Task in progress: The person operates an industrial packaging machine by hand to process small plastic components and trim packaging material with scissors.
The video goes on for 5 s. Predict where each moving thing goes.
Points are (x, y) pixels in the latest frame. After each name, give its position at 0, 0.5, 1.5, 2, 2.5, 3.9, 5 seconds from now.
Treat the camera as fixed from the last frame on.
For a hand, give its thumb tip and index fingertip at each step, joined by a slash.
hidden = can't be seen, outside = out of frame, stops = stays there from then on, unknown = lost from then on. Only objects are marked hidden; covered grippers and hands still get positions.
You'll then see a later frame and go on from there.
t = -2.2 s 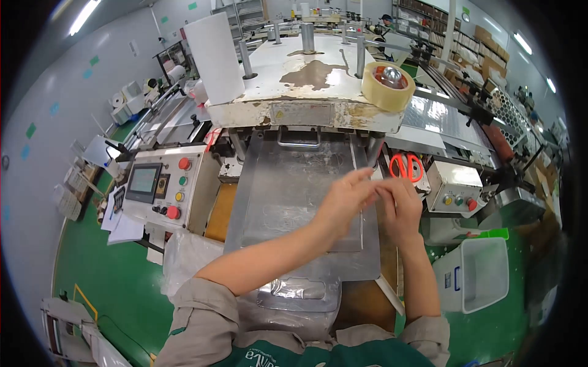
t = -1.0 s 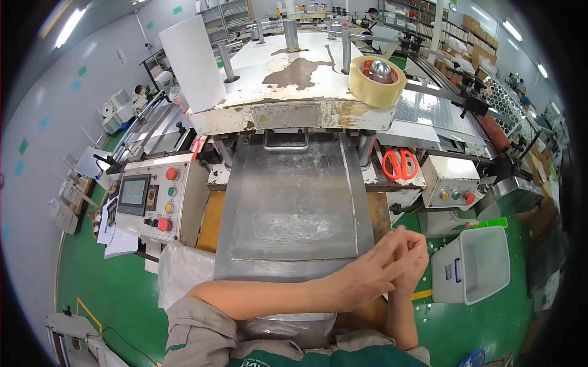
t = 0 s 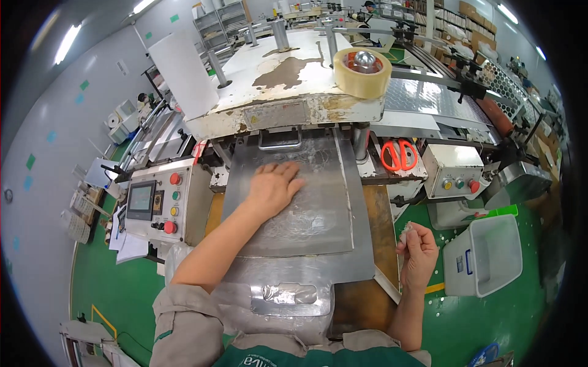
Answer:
crumpled clear tape scrap: (405, 233) (375, 262) (263, 196) (290, 206) (256, 190) hidden hidden
left hand: (299, 181)/(292, 165) (372, 275)/(391, 246) (262, 193)/(265, 192) (283, 204)/(290, 202) (254, 190)/(258, 182) (249, 192)/(251, 198) (261, 106)/(269, 101)
right hand: (413, 230)/(410, 226) (380, 252)/(376, 245) (332, 218)/(329, 214) (297, 204)/(301, 198) (321, 194)/(301, 187) (382, 273)/(386, 261) (401, 156)/(405, 147)

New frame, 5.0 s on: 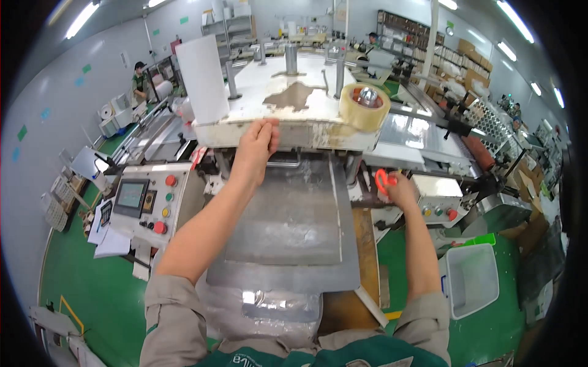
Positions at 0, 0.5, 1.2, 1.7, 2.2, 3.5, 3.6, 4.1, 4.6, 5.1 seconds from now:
orange-handled scissors: (384, 180) (399, 227) (391, 235) (347, 196) (343, 174) (367, 215) (383, 232) (381, 241) (379, 252) (379, 252)
short clear tape strip: hidden hidden hidden (322, 125) (321, 122) (291, 182) (276, 195) (319, 244) (342, 240) (338, 240)
left hand: (272, 125)/(279, 122) (317, 95)/(312, 88) (307, 120)/(301, 116) (312, 126)/(306, 128) (318, 127)/(309, 122) (284, 179)/(278, 174) (270, 195)/(265, 191) (304, 247)/(300, 241) (293, 221)/(292, 203) (296, 225)/(295, 205)
right hand: (386, 186)/(391, 177) (392, 249)/(393, 223) (383, 262)/(381, 218) (360, 188)/(334, 192) (361, 165)/(333, 167) (361, 224)/(364, 201) (372, 238)/(386, 216) (343, 259)/(345, 234) (346, 231)/(346, 231) (342, 232)/(341, 232)

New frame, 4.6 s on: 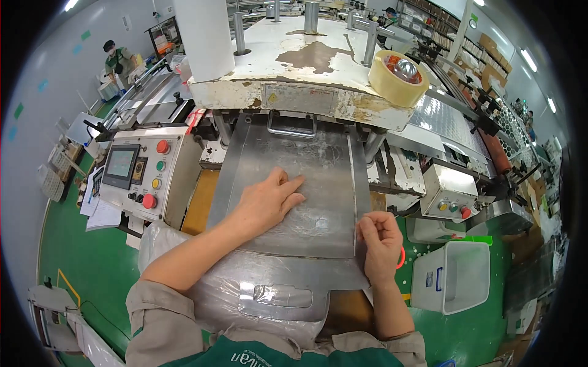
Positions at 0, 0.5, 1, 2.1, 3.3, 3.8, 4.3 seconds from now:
short clear tape strip: (358, 231) (354, 229) (355, 226) (349, 219) (349, 203) (317, 174) (305, 172)
left hand: (304, 202)/(303, 179) (306, 205)/(306, 181) (300, 194)/(297, 174) (280, 187)/(301, 170) (281, 189)/(301, 174) (277, 170)/(267, 170) (283, 189)/(299, 180)
right hand: (364, 221)/(364, 221) (359, 221)/(358, 220) (362, 219)/(361, 218) (355, 208)/(354, 208) (353, 193)/(351, 192) (319, 169)/(320, 171) (311, 168)/(314, 170)

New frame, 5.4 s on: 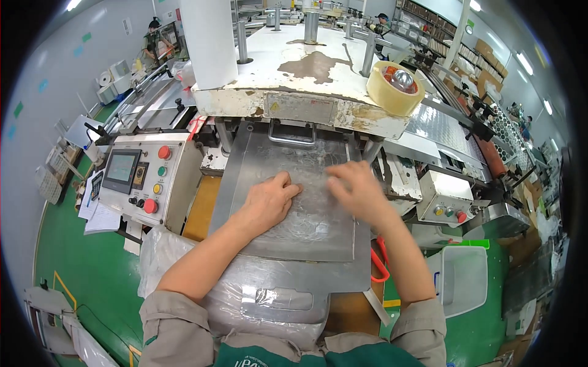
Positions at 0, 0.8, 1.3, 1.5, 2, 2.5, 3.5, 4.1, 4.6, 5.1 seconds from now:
orange-handled scissors: (379, 259) (379, 259) (379, 259) (379, 259) (379, 259) (379, 259) (379, 259) (406, 264) (428, 275) (463, 265)
left hand: (292, 197)/(303, 189) (287, 187)/(305, 174) (276, 204)/(296, 189) (274, 203)/(293, 192) (275, 190)/(285, 185) (286, 194)/(304, 180) (281, 196)/(302, 186) (282, 177)/(298, 169) (343, 61)/(334, 56) (358, 91)/(347, 85)
right hand: (337, 179)/(333, 169) (325, 191)/(322, 170) (318, 204)/(316, 187) (312, 205)/(307, 184) (313, 206)/(312, 184) (314, 196)/(316, 175) (371, 293)/(379, 276) (380, 265)/(390, 244) (405, 275)/(401, 261) (406, 268)/(403, 246)

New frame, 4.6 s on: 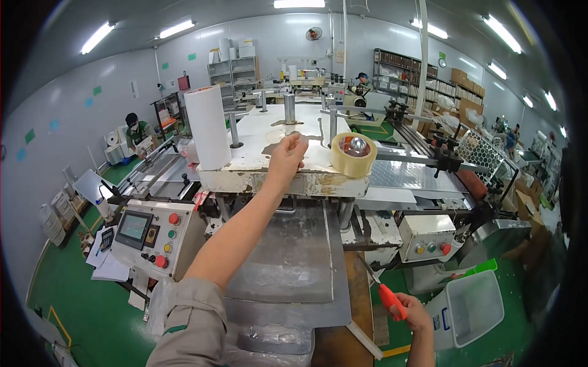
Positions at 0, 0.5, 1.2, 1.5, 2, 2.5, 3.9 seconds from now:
orange-handled scissors: (385, 293) (390, 275) (349, 223) (344, 218) (340, 220) (343, 218) (356, 311)
short clear tape strip: hidden hidden (318, 174) (315, 170) (315, 171) (316, 170) (296, 252)
left hand: (306, 142)/(301, 137) (323, 163)/(315, 160) (317, 176)/(311, 177) (316, 173)/(311, 175) (318, 173)/(311, 174) (317, 173)/(310, 174) (288, 251)/(286, 247)
right hand: (390, 310)/(386, 299) (382, 300)/(379, 283) (352, 225)/(334, 227) (350, 217)/(334, 219) (353, 217)/(335, 222) (355, 213)/(336, 220) (308, 246)/(309, 242)

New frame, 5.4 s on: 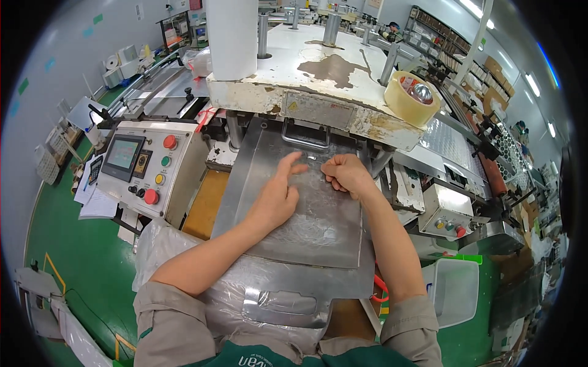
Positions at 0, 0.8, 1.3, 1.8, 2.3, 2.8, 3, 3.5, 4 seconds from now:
short clear tape strip: (314, 161) (324, 169) (331, 170) (324, 172) (327, 172) (330, 172) (330, 172) (327, 176) (315, 173)
left hand: (292, 188)/(298, 154) (293, 193)/(309, 176) (293, 184)/(312, 173) (295, 182)/(312, 172) (301, 174)/(317, 168) (299, 179)/(323, 170) (300, 179)/(323, 171) (292, 177)/(317, 178) (288, 171)/(308, 151)
right hand: (323, 168)/(328, 175) (333, 165)/(331, 172) (345, 167)/(340, 167) (338, 177)/(334, 174) (340, 179)/(336, 176) (342, 177)/(336, 176) (341, 178)/(337, 175) (342, 179)/(337, 176) (324, 194)/(322, 179)

